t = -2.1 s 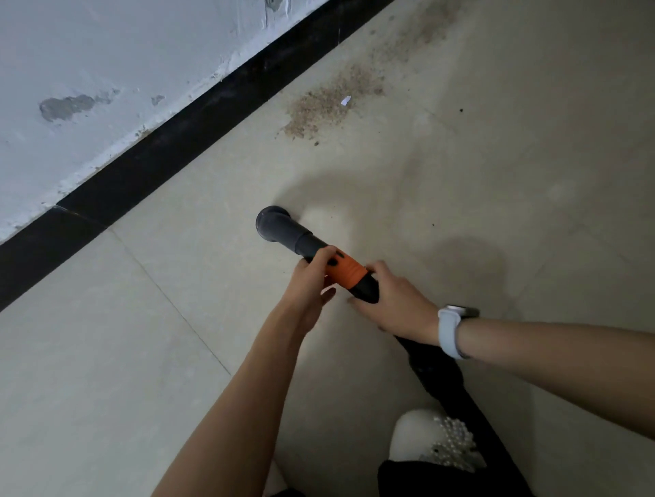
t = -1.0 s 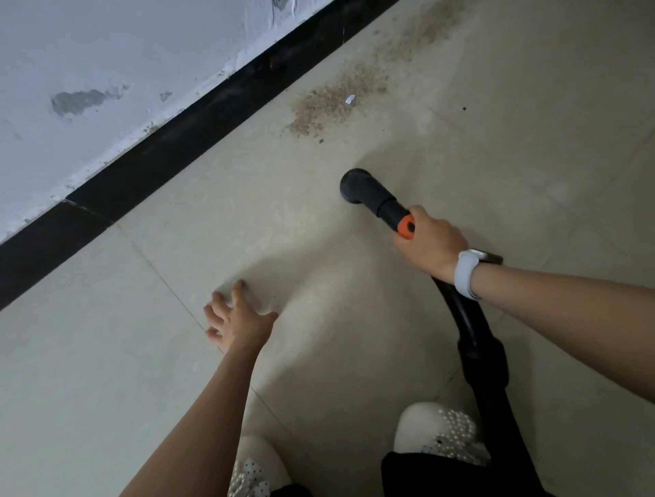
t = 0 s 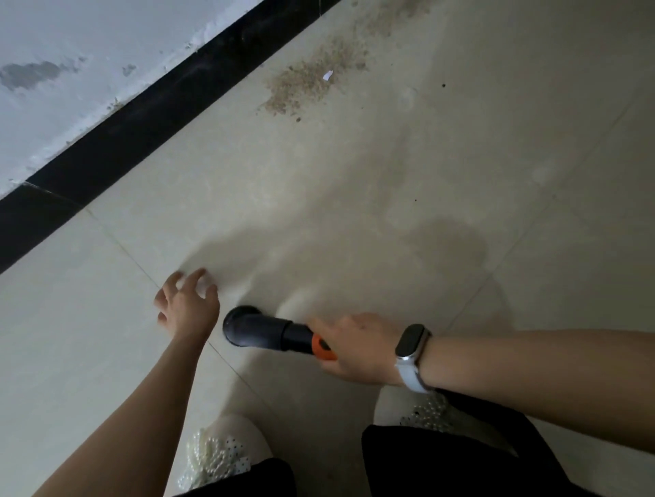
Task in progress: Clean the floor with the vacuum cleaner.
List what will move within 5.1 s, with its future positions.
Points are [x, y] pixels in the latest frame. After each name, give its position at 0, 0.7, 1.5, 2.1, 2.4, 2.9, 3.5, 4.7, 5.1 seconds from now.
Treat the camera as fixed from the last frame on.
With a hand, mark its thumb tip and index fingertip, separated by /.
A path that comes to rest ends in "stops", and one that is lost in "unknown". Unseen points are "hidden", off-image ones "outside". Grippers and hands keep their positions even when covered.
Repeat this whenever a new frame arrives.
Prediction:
black vacuum hose wand with orange collar and round brush: [321, 346] [515, 259] [329, 369] [384, 249] [399, 168] [376, 120] outside [311, 75] [344, 62]
left hand: [209, 285]/[203, 268] [329, 267]/[312, 236] [196, 304]/[171, 283] [243, 269]/[228, 251] [298, 215]/[301, 215] [349, 79]/[347, 86] outside [277, 65]/[289, 76] [313, 38]/[324, 63]
right hand: [316, 351]/[307, 323] [493, 261]/[504, 243] [325, 368]/[306, 343] [371, 258]/[368, 236] [390, 177]/[410, 162] [384, 183]/[398, 179] outside [341, 83]/[348, 76] [367, 79]/[373, 66]

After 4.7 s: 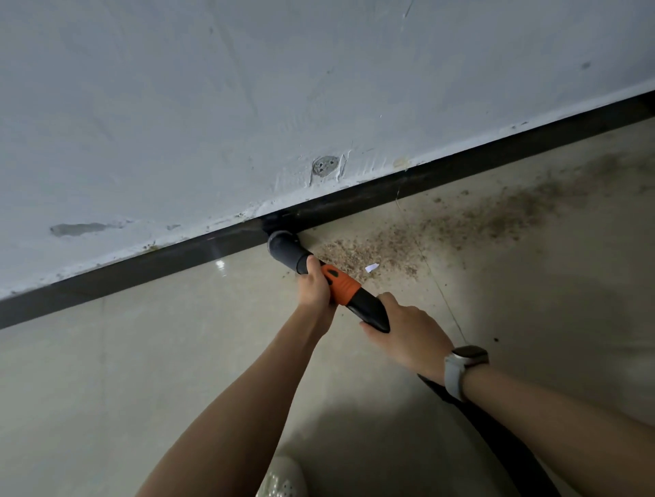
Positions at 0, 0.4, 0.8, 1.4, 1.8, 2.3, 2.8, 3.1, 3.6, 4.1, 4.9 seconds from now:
black vacuum hose wand with orange collar and round brush: [341, 285] [383, 284] [331, 310] [385, 281] [346, 312] [354, 332] [371, 331] [374, 354] [388, 367] [382, 357] [390, 363]
left hand: [315, 257]/[326, 265] [361, 248]/[370, 263] [302, 279]/[320, 292] [362, 247]/[370, 259] [315, 279]/[328, 292] [327, 296]/[342, 308] [346, 295]/[358, 307] [348, 318]/[364, 332] [363, 329]/[381, 346] [300, 362]/[267, 323] [299, 361]/[265, 320]
right hand: [360, 318]/[376, 308] [394, 324]/[411, 306] [346, 346]/[361, 330] [398, 318]/[415, 306] [365, 353]/[381, 338] [370, 373]/[385, 362] [388, 376]/[403, 368] [392, 401]/[407, 389] [380, 386]/[399, 371] [366, 360]/[382, 347] [373, 363]/[384, 345]

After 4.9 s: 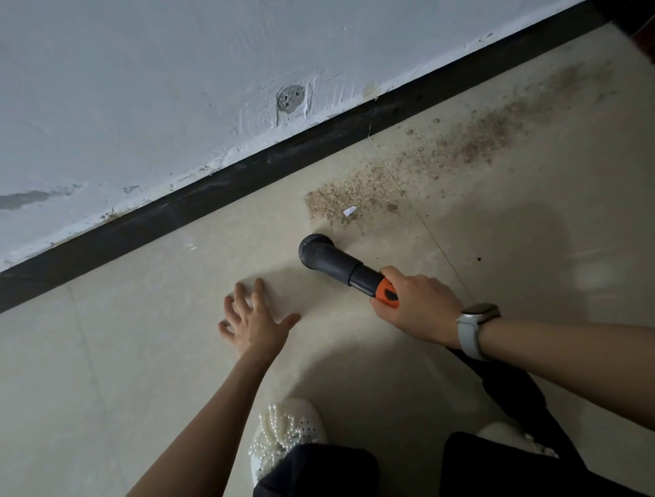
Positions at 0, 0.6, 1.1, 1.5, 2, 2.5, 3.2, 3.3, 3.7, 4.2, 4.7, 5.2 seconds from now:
black vacuum hose wand with orange collar and round brush: [386, 292] [360, 297] [405, 316] [456, 309] [519, 318] [561, 339] [489, 275] [471, 294] [459, 344] [453, 356] [384, 389] [478, 375]
left hand: [295, 310]/[254, 277] [288, 314]/[248, 282] [292, 310]/[257, 277] [321, 310]/[293, 271] [377, 309]/[363, 258] [396, 299]/[379, 250] [326, 291]/[304, 260] [329, 292]/[305, 261] [323, 292]/[306, 263] [323, 301]/[307, 272] [283, 300]/[276, 280] [309, 301]/[298, 276]
right hand: [369, 294]/[378, 277] [348, 301]/[357, 285] [392, 318]/[397, 299] [439, 309]/[448, 290] [499, 315]/[509, 301] [535, 333]/[547, 323] [472, 277]/[484, 264] [457, 295]/[465, 282] [442, 349]/[444, 327] [437, 360]/[439, 335] [376, 392]/[379, 366] [463, 380]/[454, 349]

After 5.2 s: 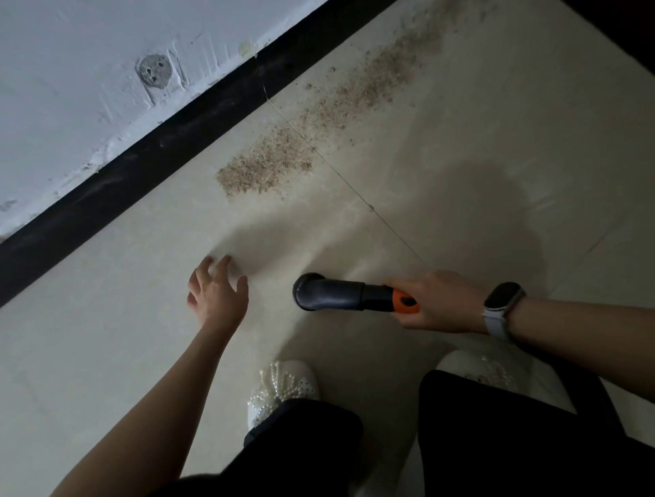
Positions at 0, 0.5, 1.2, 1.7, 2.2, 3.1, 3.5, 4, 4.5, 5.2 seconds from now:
black vacuum hose wand with orange collar and round brush: [403, 301] [435, 263] [412, 243] [367, 231] [354, 194] [328, 177] [287, 196] [251, 213] [254, 193] [281, 156]
left hand: [242, 277]/[227, 255] [306, 270]/[286, 235] [310, 277]/[285, 234] [292, 269]/[264, 231] [272, 275]/[227, 236] [273, 277]/[204, 240] stops
right hand: [389, 309]/[380, 285] [422, 269]/[420, 247] [400, 252]/[403, 237] [358, 234]/[365, 217] [342, 198]/[354, 181] [315, 180]/[328, 163] [273, 202]/[283, 185] [239, 218]/[249, 202] [245, 197]/[250, 175] [270, 161]/[275, 138]

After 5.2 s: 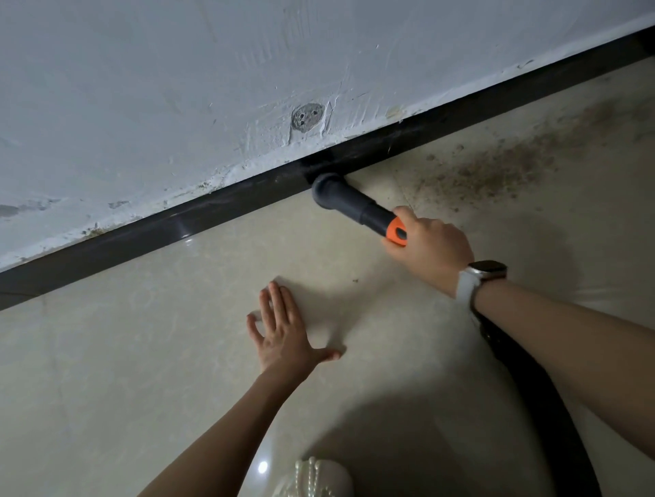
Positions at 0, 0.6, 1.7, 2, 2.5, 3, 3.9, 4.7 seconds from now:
black vacuum hose wand with orange collar and round brush: [396, 231] [384, 270] [454, 319] [482, 347] [591, 427] [437, 291] [421, 224] outside
left hand: [341, 349]/[277, 284] [339, 352]/[277, 285] [335, 350]/[279, 282] [355, 342]/[314, 288] [424, 362]/[406, 296] [375, 319]/[350, 255] [374, 319]/[336, 235] [464, 413]/[420, 362]
right hand: [384, 233]/[394, 209] [369, 272]/[381, 251] [442, 320]/[453, 300] [471, 348]/[477, 325] [564, 417]/[572, 386] [428, 291]/[441, 276] [410, 224]/[423, 213] outside

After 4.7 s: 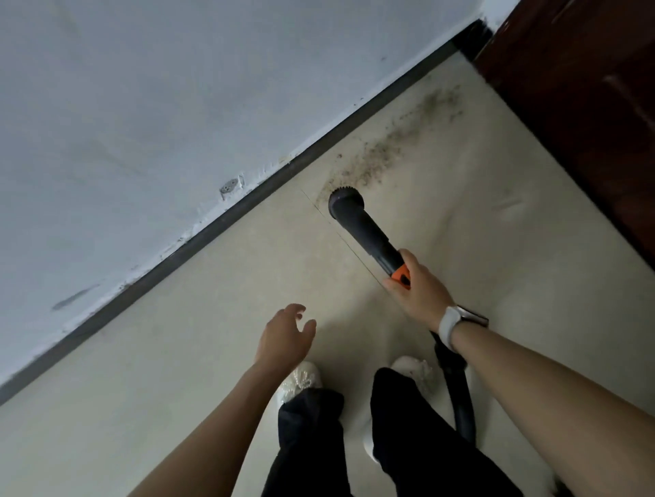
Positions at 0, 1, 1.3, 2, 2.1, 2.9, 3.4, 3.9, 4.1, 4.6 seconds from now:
black vacuum hose wand with orange collar and round brush: [400, 275] [547, 163] [634, 123] [443, 248] [440, 231] [366, 262] [346, 223] [370, 190] [381, 181] [409, 150]
left hand: [311, 318]/[303, 306] [549, 229]/[524, 236] [635, 188]/[611, 212] [474, 281]/[490, 306] [469, 256]/[480, 283] [378, 276]/[385, 292] [360, 233]/[368, 250] [377, 204]/[380, 223] [387, 195]/[387, 214] [413, 163]/[406, 181]
right hand: [382, 276]/[392, 249] [524, 116]/[570, 117] [616, 69]/[630, 80] [406, 223]/[417, 239] [409, 209]/[417, 225] [349, 253]/[356, 263] [329, 211]/[332, 221] [355, 179]/[359, 188] [362, 173]/[371, 179] [394, 139]/[402, 145]

